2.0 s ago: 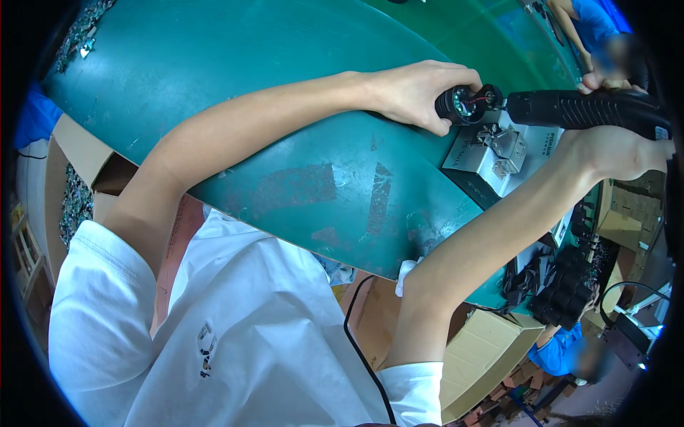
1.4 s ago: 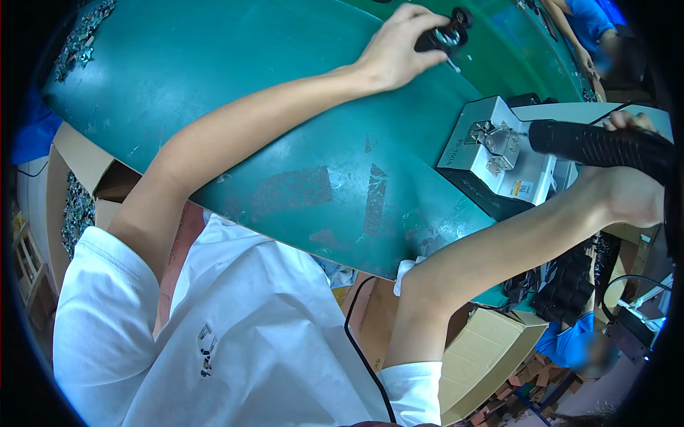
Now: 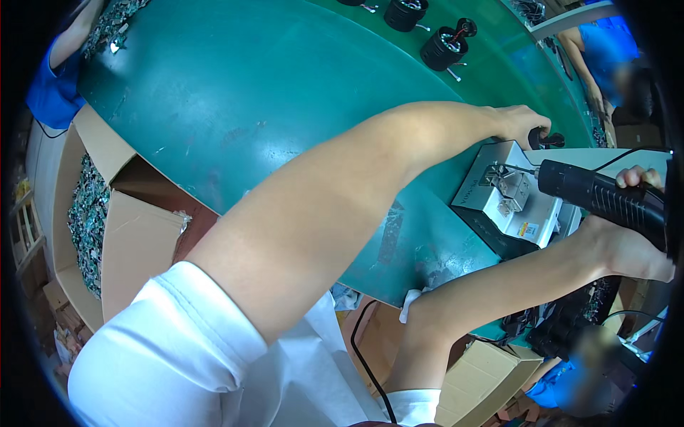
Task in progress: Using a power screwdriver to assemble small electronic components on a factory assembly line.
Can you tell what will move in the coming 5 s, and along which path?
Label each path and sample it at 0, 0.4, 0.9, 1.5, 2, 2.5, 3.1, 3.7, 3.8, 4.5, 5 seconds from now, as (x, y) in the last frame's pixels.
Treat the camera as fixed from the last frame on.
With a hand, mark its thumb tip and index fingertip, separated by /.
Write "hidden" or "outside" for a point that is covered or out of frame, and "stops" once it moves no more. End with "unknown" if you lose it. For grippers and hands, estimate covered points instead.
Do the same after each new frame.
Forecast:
black power screwdriver: (604, 199) (606, 200) (587, 154) (582, 148) (582, 153) (593, 172) (590, 158) (580, 144) (583, 147) (588, 155) (590, 158)
black cylindrical housing with wired cap: (541, 140) (487, 122) (469, 143) stops
left hand: (530, 156)/(542, 135) (480, 142)/(488, 107) (460, 162)/(474, 130) (460, 163)/(475, 130) (459, 160)/(473, 127) (455, 158)/(474, 126) (450, 161)/(474, 134) stops

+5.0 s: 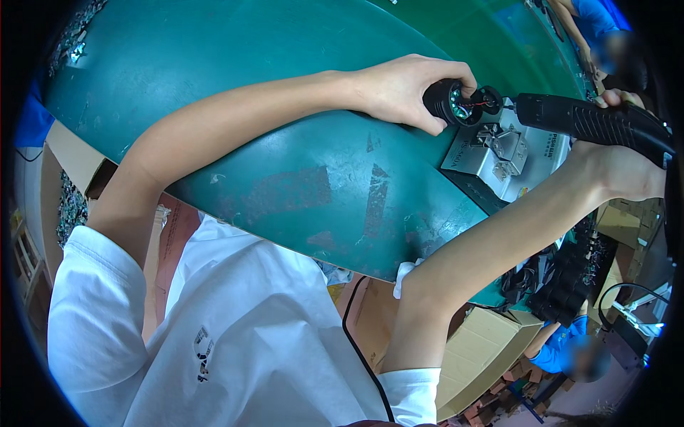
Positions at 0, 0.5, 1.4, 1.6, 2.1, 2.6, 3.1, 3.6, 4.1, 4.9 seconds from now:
black power screwdriver: (594, 123) (594, 130) (603, 139) (601, 134) (610, 143) (628, 287) (628, 262) (624, 181) (608, 146) (594, 127)
black cylindrical housing with wired cap: (452, 102) (453, 111) (436, 123) (433, 123) (435, 121) (444, 110) (439, 104) (445, 105) (448, 106) (452, 110)
left hand: (438, 124)/(464, 93) (433, 126)/(470, 103) (417, 130)/(455, 119) (415, 132)/(453, 119) (416, 133)/(452, 117) (428, 123)/(464, 99) (429, 123)/(465, 98) (431, 121)/(461, 91) (433, 121)/(465, 94) (433, 123)/(469, 97)

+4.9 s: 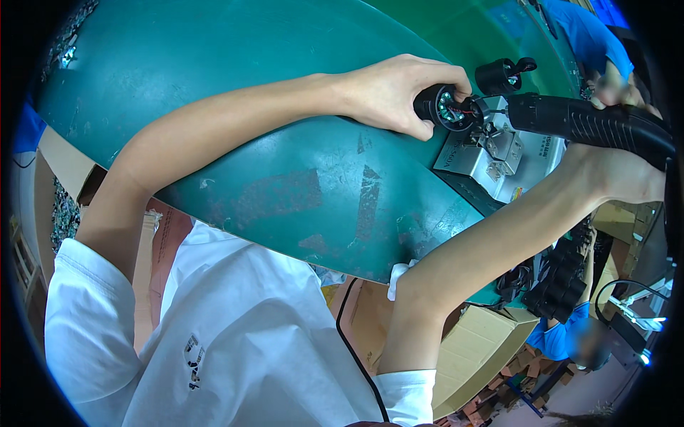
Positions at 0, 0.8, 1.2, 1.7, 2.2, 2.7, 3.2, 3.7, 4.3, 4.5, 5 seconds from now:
black power screwdriver: (590, 124) (610, 176) (608, 155) (628, 203) (617, 160) (594, 108) (583, 101) (606, 146) (590, 121) (587, 117) (585, 105)
black cylindrical housing with wired cap: (444, 107) (445, 25) outside stops
black cylindrical housing with wired cap: (498, 77) (498, 77) (498, 77) (495, 62) (441, 95) (437, 96) (441, 102) (437, 89) (436, 99) stops
left hand: (425, 121)/(461, 94) (437, 39)/(437, 8) (462, 48)/(469, 10) (492, 85)/(495, 51) (438, 117)/(444, 78) (436, 119)/(446, 80) (439, 119)/(453, 81) (424, 119)/(449, 82) (416, 121)/(454, 83) (418, 123)/(454, 83) (417, 120)/(451, 74)

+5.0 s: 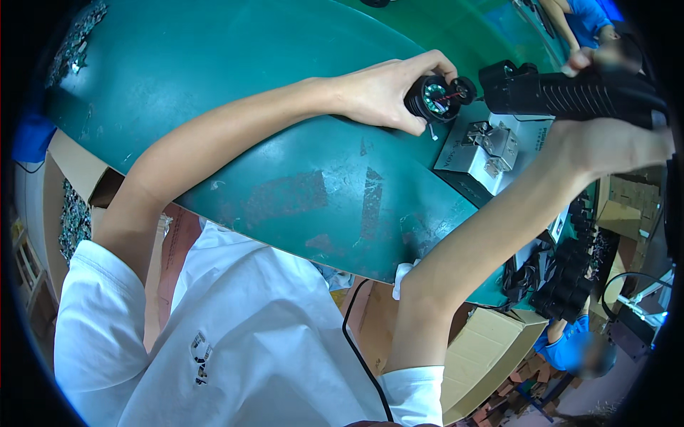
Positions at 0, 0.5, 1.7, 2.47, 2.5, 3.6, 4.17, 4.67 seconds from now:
black power screwdriver: (575, 97) (596, 126) (607, 136) (591, 103) (590, 101) (567, 75) (608, 149) (602, 138)
black cylindrical housing with wired cap: (432, 98) (432, 14) (405, 8) stops
black cylindrical housing with wired cap: (498, 77) (498, 77) (489, 61) (443, 93) (443, 93) (443, 97) (445, 94) hidden
left hand: (417, 124)/(447, 78) (441, 35)/outside (485, 82)/(490, 52) (433, 110)/(445, 77) (433, 110)/(445, 78) (435, 114)/(448, 79) (439, 115)/(447, 78) unknown

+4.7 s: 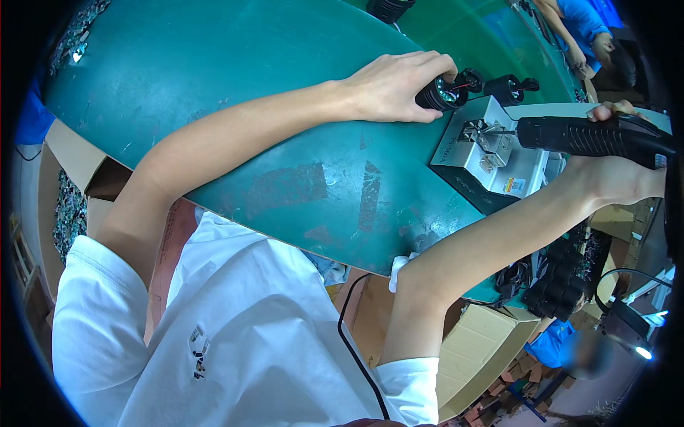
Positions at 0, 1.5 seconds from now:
black power screwdriver: (593, 138) (588, 122)

